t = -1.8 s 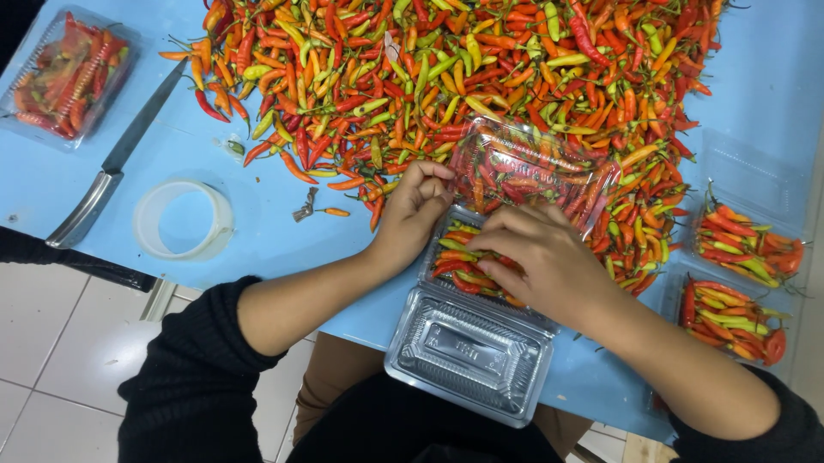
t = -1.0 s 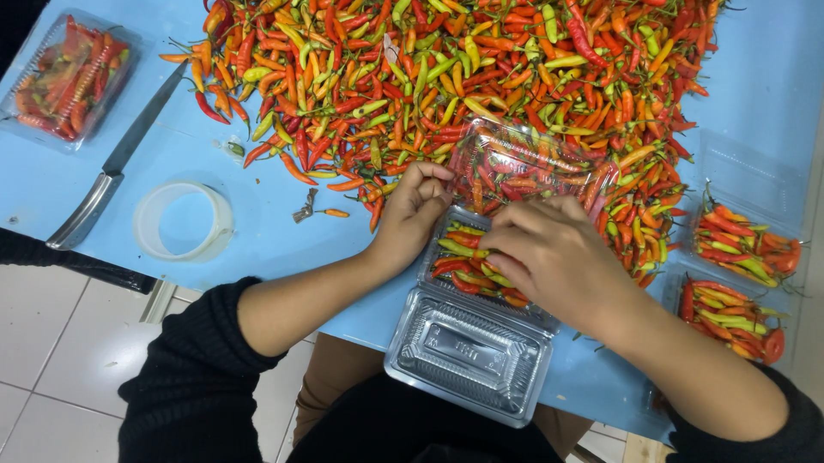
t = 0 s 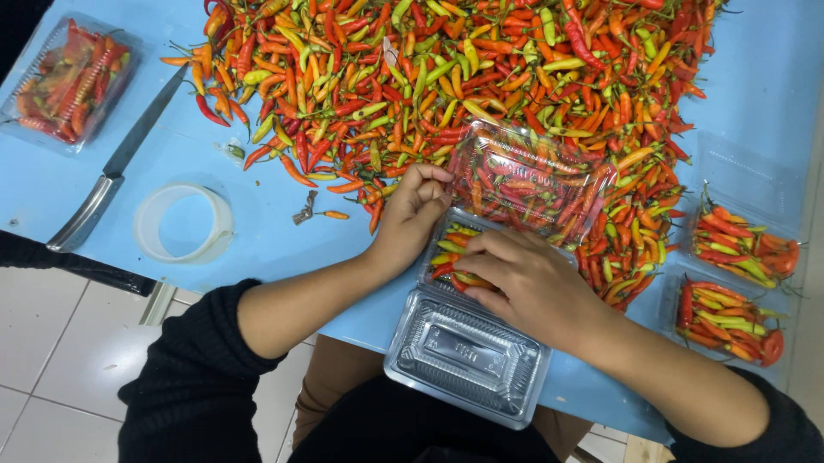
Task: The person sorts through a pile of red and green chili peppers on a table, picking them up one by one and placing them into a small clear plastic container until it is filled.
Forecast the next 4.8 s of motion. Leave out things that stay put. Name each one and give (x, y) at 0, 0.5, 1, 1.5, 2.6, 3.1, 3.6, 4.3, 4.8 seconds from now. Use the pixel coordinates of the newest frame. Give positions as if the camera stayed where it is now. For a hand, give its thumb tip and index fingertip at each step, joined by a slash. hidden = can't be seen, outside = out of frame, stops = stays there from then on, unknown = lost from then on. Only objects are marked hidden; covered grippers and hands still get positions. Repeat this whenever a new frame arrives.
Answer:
right hand: (468, 290)/(459, 267) (480, 286)/(474, 284) (481, 288)/(480, 278) (468, 277)/(467, 273) (556, 108)/(553, 74) (523, 84)/(546, 24) (528, 92)/(552, 32) (527, 98)/(539, 54) (528, 107)/(529, 63)

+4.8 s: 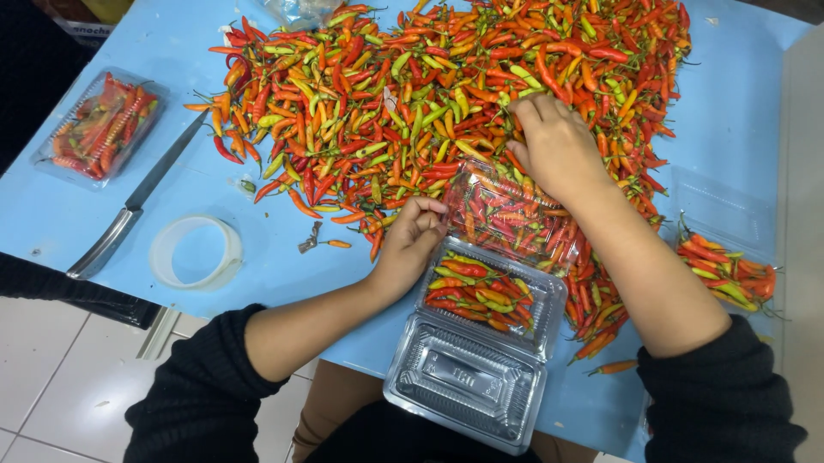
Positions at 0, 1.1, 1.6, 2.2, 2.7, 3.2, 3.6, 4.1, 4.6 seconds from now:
yellow-green chili pepper: hidden hidden hidden hidden hidden hidden (498, 103) (546, 103) (560, 97)
light green chili pepper: hidden hidden hidden hidden (432, 117) (428, 119) (465, 119) (506, 115) (517, 110)
right hand: (514, 148)/(513, 110) (541, 148)/(529, 110) (577, 125)/(578, 84) (494, 140)/(476, 121) (431, 149)/(423, 105) (433, 144)/(433, 117) (473, 116)/(478, 96) (516, 114)/(528, 93) (531, 103)/(538, 80)

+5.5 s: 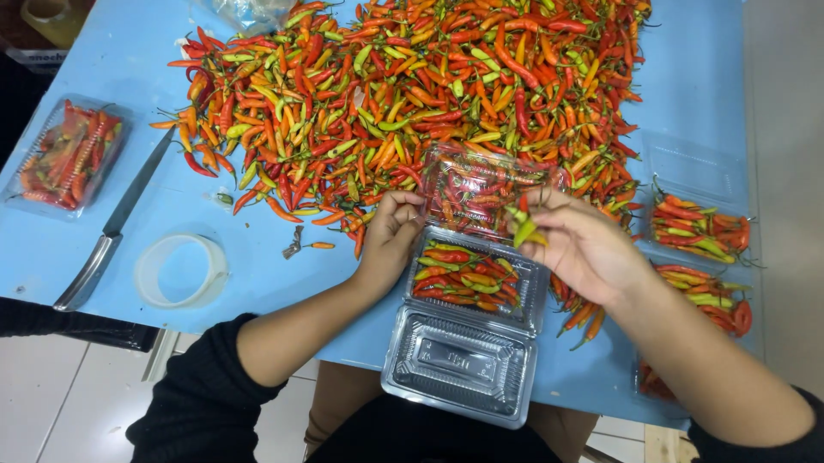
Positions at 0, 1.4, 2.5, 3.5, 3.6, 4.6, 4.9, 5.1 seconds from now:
yellow-green chili pepper: (534, 237) (533, 264) (544, 268) (545, 267) (554, 267) (516, 256) stops
light green chili pepper: (523, 231) (512, 252) (517, 251) (495, 259) stops
small red chili pepper: (523, 206) (516, 263) (520, 261) (525, 259) (535, 258) (524, 242) (544, 229) (578, 200)
right hand: (534, 219)/(520, 201) (522, 266)/(528, 258) (523, 262)/(527, 257) (528, 266)/(534, 258) (537, 266)/(546, 257) (534, 249)/(538, 248) (558, 244)/(562, 239) (574, 239)/(588, 219)

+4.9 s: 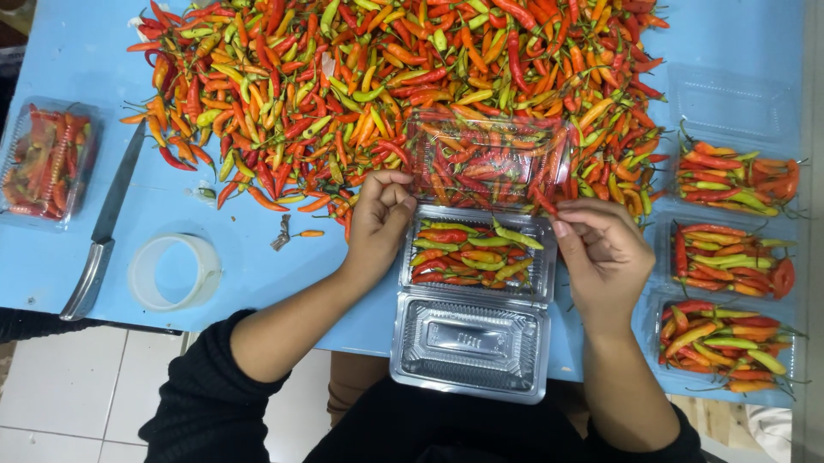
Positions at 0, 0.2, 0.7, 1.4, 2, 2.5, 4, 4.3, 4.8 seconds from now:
yellow-green chili pepper: (518, 237) (518, 237) (511, 235) (495, 228) (506, 232) stops
small red chili pepper: (543, 202) (581, 166) hidden hidden hidden hidden hidden hidden hidden
right hand: (560, 218)/(564, 213) (577, 213)/(594, 188) (519, 246)/(513, 234) (496, 258)/(482, 253) (509, 270)/(499, 265) (504, 256)/(499, 250) (611, 232)/(596, 209) (574, 249)/(601, 213) (564, 255)/(571, 218)

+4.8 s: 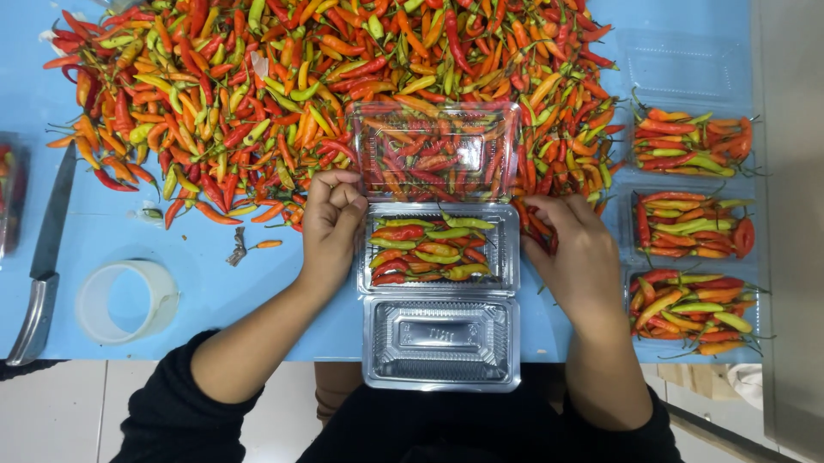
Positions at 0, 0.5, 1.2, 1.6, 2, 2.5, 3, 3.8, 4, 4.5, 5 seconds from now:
orange-red chili peppers: (541, 221) (559, 204) (538, 210) (573, 190) (532, 210) (470, 248) (485, 230) (491, 232) (488, 232) (478, 239) (474, 242)
right hand: (528, 240)/(530, 202) (547, 213)/(559, 186) (537, 225)/(547, 199) (572, 197)/(576, 176) (539, 221)/(546, 193) (474, 254)/(463, 237) (498, 234)/(491, 225) (501, 230)/(497, 221) (503, 226)/(501, 220) (487, 234)/(485, 233) (507, 230)/(488, 233)

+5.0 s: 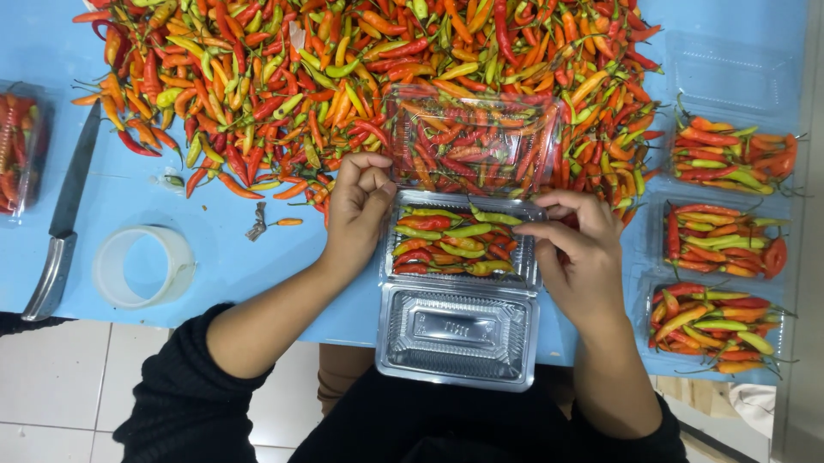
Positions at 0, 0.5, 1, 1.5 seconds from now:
right hand: (539, 227)/(519, 230) (517, 247)/(516, 239) (502, 258)/(501, 244) (505, 246)/(504, 244)

